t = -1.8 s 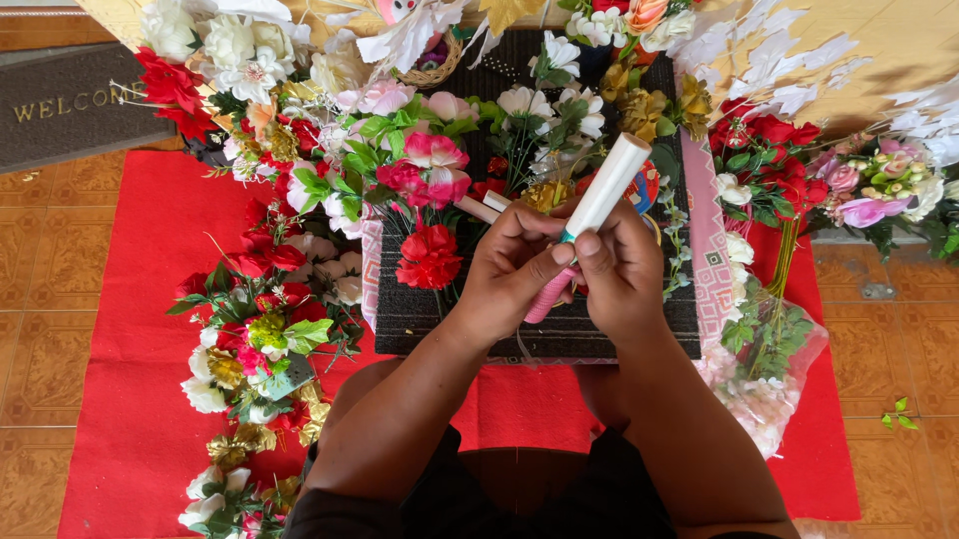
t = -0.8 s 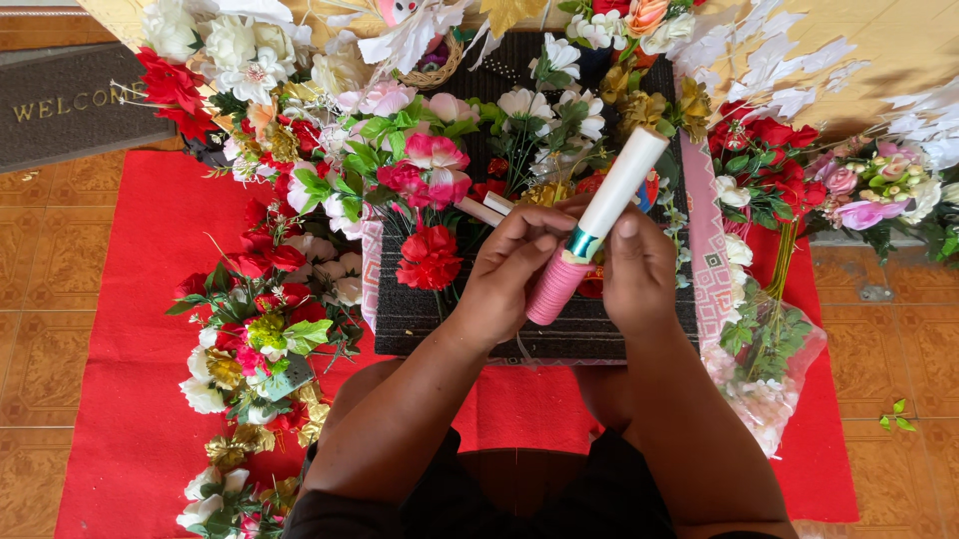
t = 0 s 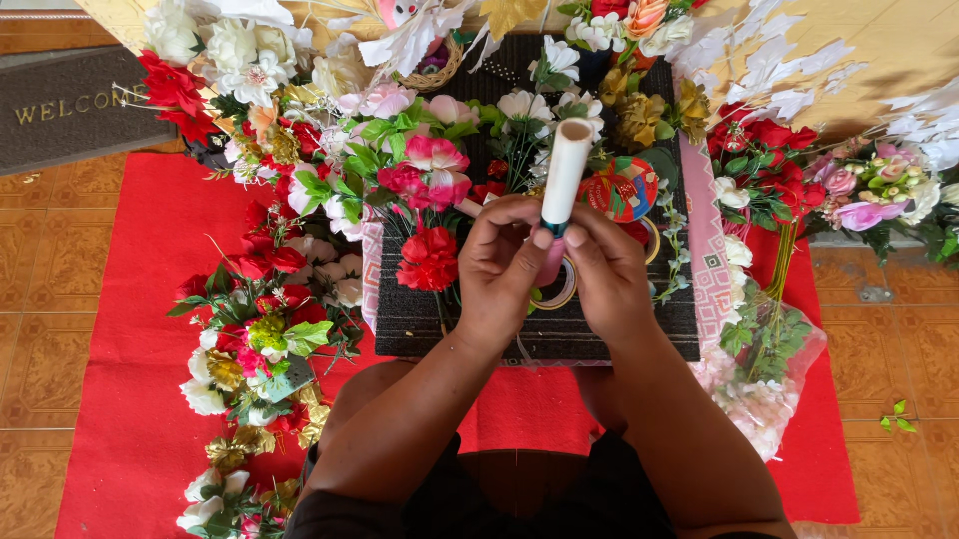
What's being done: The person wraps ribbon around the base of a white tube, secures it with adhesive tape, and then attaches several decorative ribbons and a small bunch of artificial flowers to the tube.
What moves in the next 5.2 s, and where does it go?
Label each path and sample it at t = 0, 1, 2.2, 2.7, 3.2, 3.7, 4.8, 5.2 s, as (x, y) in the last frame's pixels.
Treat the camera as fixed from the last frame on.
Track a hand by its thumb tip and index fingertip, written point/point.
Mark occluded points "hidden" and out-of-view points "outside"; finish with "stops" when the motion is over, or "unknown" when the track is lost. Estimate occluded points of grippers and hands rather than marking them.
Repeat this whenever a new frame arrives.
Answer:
white tube with pink wrapped base: (557, 207) (586, 320) outside outside outside outside outside outside
left hand: (545, 233)/(533, 206) (599, 369)/(632, 291) outside outside outside outside outside outside
right hand: (573, 231)/(554, 201) (621, 355)/(573, 336) outside outside outside outside/(629, 538) outside outside

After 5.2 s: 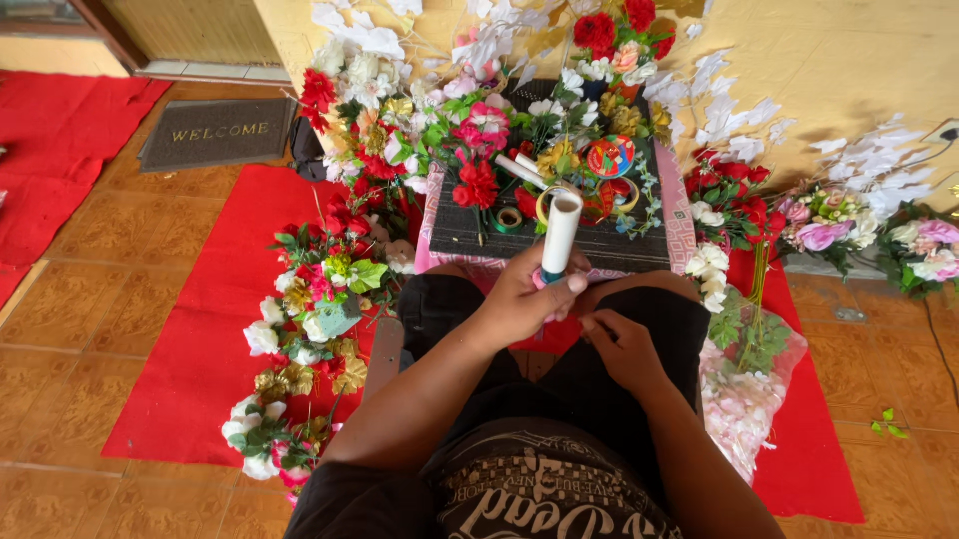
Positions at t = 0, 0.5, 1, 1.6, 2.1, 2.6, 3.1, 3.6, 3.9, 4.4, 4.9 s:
white tube with pink wrapped base: (557, 244) (584, 268) (588, 309) (598, 273) (591, 251) (579, 258) (555, 229) (560, 229) (557, 232) (543, 231) (545, 235)
left hand: (583, 280)/(583, 271) (601, 312)/(601, 309) (589, 334)/(579, 332) (549, 277)/(592, 272) (555, 272)/(569, 258) (560, 278)/(583, 277) (535, 270)/(540, 250) (545, 272)/(544, 255) (547, 273)/(553, 254) (514, 252)/(548, 243) (522, 256)/(549, 255)
right hand: (586, 320)/(578, 326) (591, 272)/(565, 244) (565, 285)/(573, 312) (643, 190)/(637, 217) (618, 172)/(593, 185) (589, 199)/(560, 207) (575, 221)/(546, 198) (550, 252)/(531, 226) (551, 249)/(533, 225) (559, 260)/(541, 231) (553, 271)/(544, 244)

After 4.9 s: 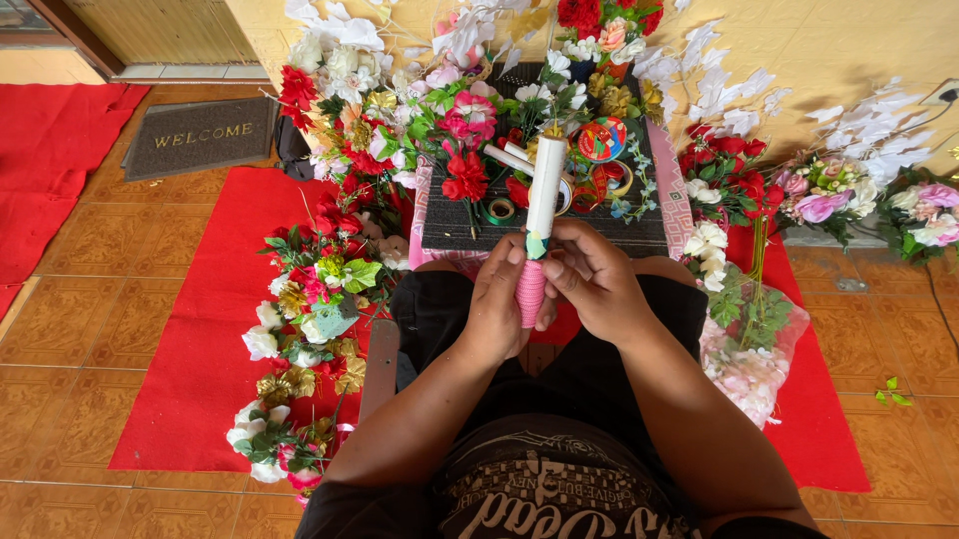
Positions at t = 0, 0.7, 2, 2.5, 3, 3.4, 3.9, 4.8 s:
white tube with pink wrapped base: (538, 229) (548, 241) (569, 177) (557, 115) (485, 103) (471, 74) (452, 80) (469, 81)
cream adhesive tape roll: (559, 196) (559, 196) (559, 196) (555, 184) (551, 173) (552, 182) stops
long plain white tube: (509, 160) (509, 160) (509, 160) (509, 160) (509, 160) (509, 160) (509, 160) (565, 108)
short plain white tube: (517, 151) (517, 151) (517, 151) (517, 151) (517, 151) (517, 151) (517, 151) (558, 93)
left hand: (515, 252)/(543, 249) (520, 262)/(545, 257) (543, 200)/(570, 199) (538, 145)/(555, 141) (498, 121)/(502, 120) (485, 87)/(490, 88) (469, 95)/(471, 91) (485, 97)/(483, 105)
right hand: (548, 266)/(538, 238) (551, 255)/(529, 247) (577, 188)/(553, 175) (556, 127)/(542, 110) (565, 95)/(545, 95) (546, 154)/(552, 138) (517, 106)/(512, 85) (555, 116)/(558, 114)

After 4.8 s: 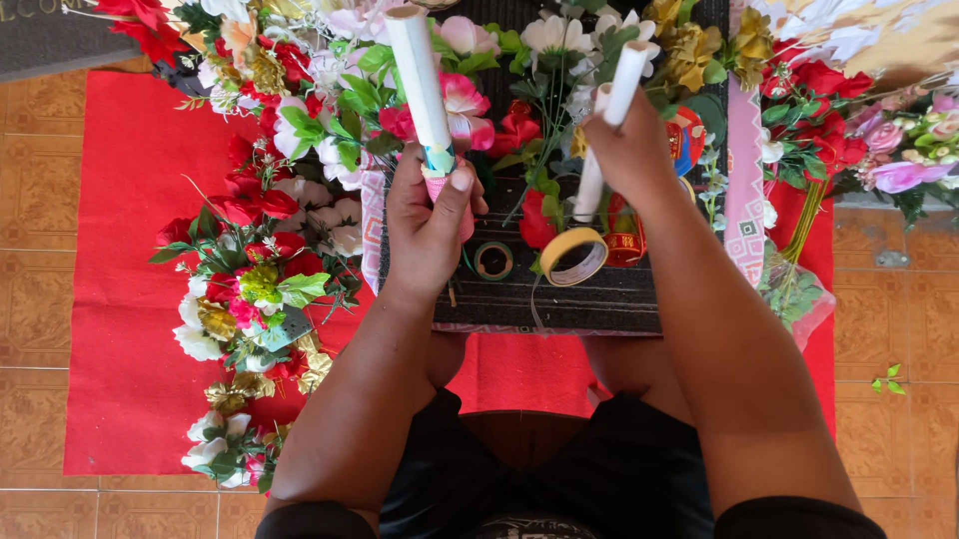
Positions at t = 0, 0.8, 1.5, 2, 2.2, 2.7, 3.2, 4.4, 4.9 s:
white tube with pink wrapped base: (430, 127) (421, 124) (413, 115) (437, 113) (485, 123) (428, 106) (492, 137) (440, 137) (416, 132)
long plain white tube: (610, 132) (574, 186) (560, 207) stops
short plain white tube: (601, 108) (581, 179) (575, 195) stops
green satin ribbon: hidden hidden hidden (512, 180) (567, 192) (652, 137) (667, 168) (549, 191) (549, 191)
left hand: (464, 172)/(460, 172) (454, 170)/(454, 144) (446, 162)/(449, 135) (467, 169)/(464, 140) (501, 186)/(496, 157) (455, 164)/(443, 161) (511, 189)/(503, 177) (468, 169)/(475, 156) (438, 163)/(444, 151)
right hand: (586, 117)/(590, 110) (548, 199)/(536, 171) (467, 196)/(478, 193) (516, 207)/(534, 201) (560, 217)/(549, 205) (721, 151)/(713, 137) (751, 160)/(721, 147) (786, 158)/(743, 115) (631, 193)/(635, 167)

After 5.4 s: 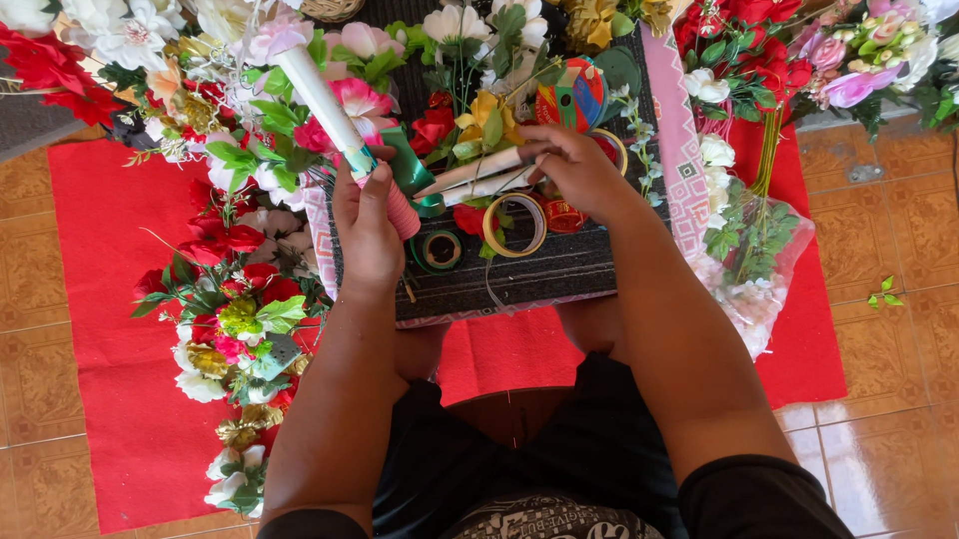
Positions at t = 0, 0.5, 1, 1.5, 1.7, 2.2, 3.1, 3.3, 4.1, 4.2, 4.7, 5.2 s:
white tube with pink wrapped base: (348, 144) (356, 142) (362, 142) (364, 143) (366, 147) (365, 143) (377, 118) (369, 119) (370, 117) (372, 115) (373, 121) (386, 127)
multicoloured spool of red ribbon: (572, 96) (572, 96) (577, 95) (548, 104) (502, 111) (543, 113) hidden hidden (564, 139) stops
white artificial flower bunch: (485, 46) (485, 46) (485, 46) (485, 46) (485, 46) (485, 46) (539, 26) (554, 19) (484, 32) stops
black polka-dot ribbon: hidden hidden hidden hidden hidden hidden (431, 42) (431, 42) (449, 17) outside outside outside
left hand: (371, 166)/(377, 153) (377, 167)/(385, 154) (381, 168)/(388, 154) (384, 172)/(391, 159) (384, 173)/(390, 160) (384, 170)/(391, 157) (397, 162)/(404, 147) (394, 160)/(400, 143) (397, 161)/(397, 125) (400, 162)/(401, 127) (400, 166)/(410, 154) (410, 166)/(417, 145)
right hand: (548, 162)/(520, 130) (601, 159)/(605, 143) (575, 130)/(602, 118) (544, 136)/(562, 109) (515, 146)/(519, 121) (552, 137)/(565, 117) (469, 110)/(501, 104) (494, 96)/(526, 101) outside/(499, 6) outside outside outside

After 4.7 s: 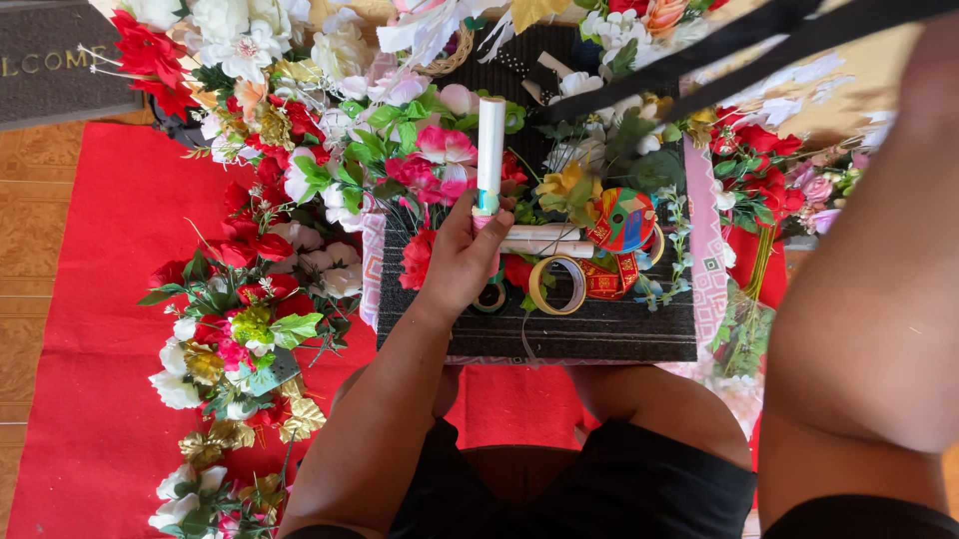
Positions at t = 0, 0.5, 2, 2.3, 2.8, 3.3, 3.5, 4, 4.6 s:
white tube with pink wrapped base: (489, 172) (500, 179) (506, 192) (501, 197) (524, 207) (535, 213) (544, 219) (530, 213) (580, 231)
black polka-dot ribbon: (704, 60) (820, 76) (623, 162) (657, 168) (672, 199) (593, 214) (616, 213) (624, 203) (653, 205)
left hand: (506, 214)/(509, 205) (515, 216)/(518, 200) (540, 237)/(534, 225) (552, 240)/(525, 231) (561, 256)/(545, 244) (556, 261)/(546, 245) (562, 272)/(553, 253) (540, 258)/(541, 247) (568, 272)/(577, 252)
right hand: outside/(776, 32) (802, 39)/(802, 71) outside (786, 26)/(797, 18) (793, 68)/(790, 66) (593, 245)/(586, 208) (575, 255)/(564, 251) (611, 237)/(610, 223) (588, 264)/(589, 249)

